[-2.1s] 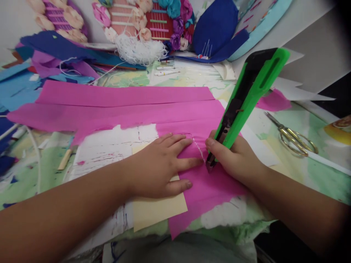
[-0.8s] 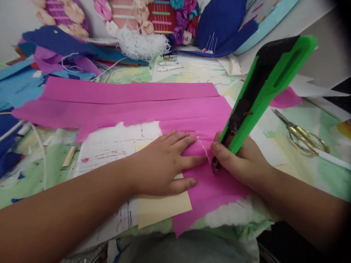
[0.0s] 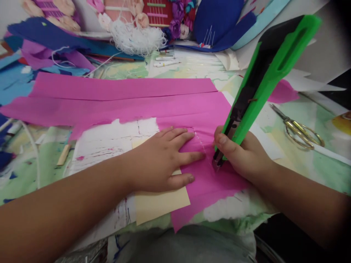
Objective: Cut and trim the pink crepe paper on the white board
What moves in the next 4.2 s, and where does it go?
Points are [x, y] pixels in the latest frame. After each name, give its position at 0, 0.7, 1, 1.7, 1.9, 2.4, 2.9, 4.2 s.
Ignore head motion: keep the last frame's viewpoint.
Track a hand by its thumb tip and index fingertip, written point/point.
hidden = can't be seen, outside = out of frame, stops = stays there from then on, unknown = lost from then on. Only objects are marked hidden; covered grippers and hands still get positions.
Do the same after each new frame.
green utility knife: [258, 88] [266, 96] [261, 91] [256, 88] [253, 91] [266, 98] [333, 151] [296, 132]
pale yellow paper square: [161, 197] [161, 197] [161, 197] [161, 197] [161, 197] [161, 197] [151, 221] [148, 229]
left hand: [193, 178]/[204, 154] [191, 177]/[201, 158] [192, 177]/[202, 156] [193, 177]/[204, 155] [193, 177]/[202, 155] [192, 177]/[202, 157] [196, 207]/[213, 188] [195, 228]/[214, 195]
right hand: [211, 136]/[221, 153] [202, 159]/[219, 164] [205, 149]/[218, 157] [206, 146]/[219, 158] [204, 149]/[220, 160] [204, 159]/[218, 165] [228, 155]/[234, 160] [238, 135]/[236, 150]

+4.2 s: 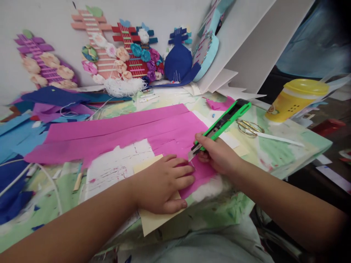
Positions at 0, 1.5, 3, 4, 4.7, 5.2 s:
green utility knife: [220, 127] [229, 124] [239, 134] [238, 133] [238, 127] [233, 120]
left hand: [187, 206]/[197, 181] [186, 205]/[198, 182] [186, 203]/[198, 179] [186, 202]/[197, 179] [187, 205]/[196, 177] [187, 199]/[187, 182]
right hand: [195, 135]/[201, 146] [196, 152]/[200, 156] [199, 159]/[206, 162] [194, 166]/[206, 167] [209, 143]/[212, 151] [228, 132]/[244, 141]

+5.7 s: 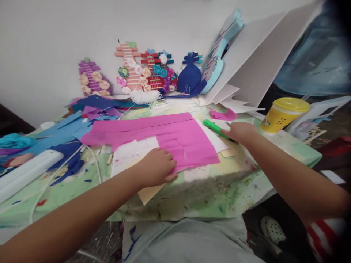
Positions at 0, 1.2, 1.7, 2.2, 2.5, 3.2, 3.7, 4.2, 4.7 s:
gold-handled scissors: hidden [241, 113] [220, 181] [212, 200] [205, 192] [201, 195] [202, 196] [204, 193] [219, 150]
pale yellow paper square: [148, 192] [146, 176] stops
left hand: [176, 174]/[169, 170] [185, 174]/[188, 172] [181, 174]/[185, 174] [181, 175]/[184, 173] [183, 176]/[185, 172] [184, 174]/[185, 173] [184, 175]/[186, 172] [182, 173]/[184, 173] [176, 164]/[167, 170]
right hand: [220, 130]/[230, 131] [245, 114]/[245, 118] [218, 188]/[224, 191] [209, 191]/[206, 197] [199, 177]/[201, 192] [187, 186]/[194, 196] [189, 189]/[194, 198] [194, 190]/[199, 193] [212, 156]/[217, 150]

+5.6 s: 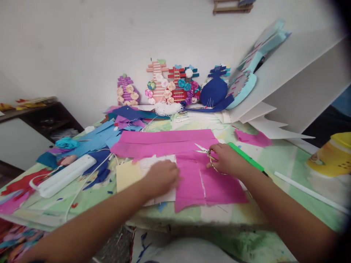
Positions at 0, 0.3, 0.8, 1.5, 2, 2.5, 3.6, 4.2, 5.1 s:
gold-handled scissors: [211, 156] [209, 160] [215, 154] [179, 145] [180, 143] [180, 145] [216, 145] [223, 199] [215, 199]
left hand: [180, 179]/[174, 178] [195, 210]/[198, 199] [194, 190]/[193, 195] [202, 187]/[202, 175] [206, 203]/[203, 176] [207, 202]/[203, 177] [210, 217]/[203, 184] stops
right hand: [208, 164]/[209, 154] [206, 169]/[207, 158] [211, 160]/[212, 154] [174, 151]/[180, 144] [174, 150]/[180, 143] [174, 149]/[181, 143] [213, 134]/[204, 149] [212, 178]/[216, 206] [204, 185]/[213, 204]

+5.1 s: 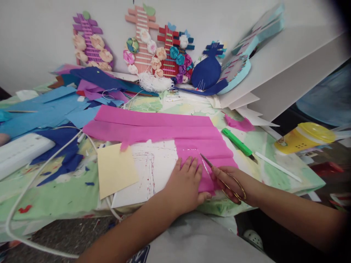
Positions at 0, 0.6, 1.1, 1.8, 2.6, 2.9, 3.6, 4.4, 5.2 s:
gold-handled scissors: [221, 178] [224, 175] [218, 168] [226, 150] [222, 148] [224, 148] [226, 148] [221, 149] [220, 150]
right hand: [211, 166]/[217, 182] [213, 156]/[216, 183] [208, 152]/[211, 176] [218, 154]/[223, 160] [217, 151]/[229, 154] [218, 151]/[229, 154] [220, 150]/[232, 154] [216, 150]/[230, 154] [215, 153]/[227, 155]

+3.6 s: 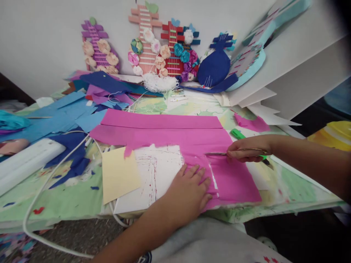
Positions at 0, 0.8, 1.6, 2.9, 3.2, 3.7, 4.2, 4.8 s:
gold-handled scissors: [234, 153] [229, 154] [228, 155] [217, 156] [216, 155] [214, 155] [210, 154] [208, 155]
left hand: [212, 196]/[210, 180] [209, 190]/[211, 181] [209, 192]/[209, 185] [209, 194]/[209, 186] [209, 194]/[209, 186] [209, 195]/[209, 186] [209, 196]/[208, 188] [209, 197]/[208, 190]
right hand: [227, 156]/[242, 160] [223, 156]/[239, 160] [221, 159]/[236, 160] [213, 165]/[224, 163] [210, 160]/[224, 160] [207, 160]/[223, 161] [202, 161]/[218, 162] [202, 164]/[212, 166]

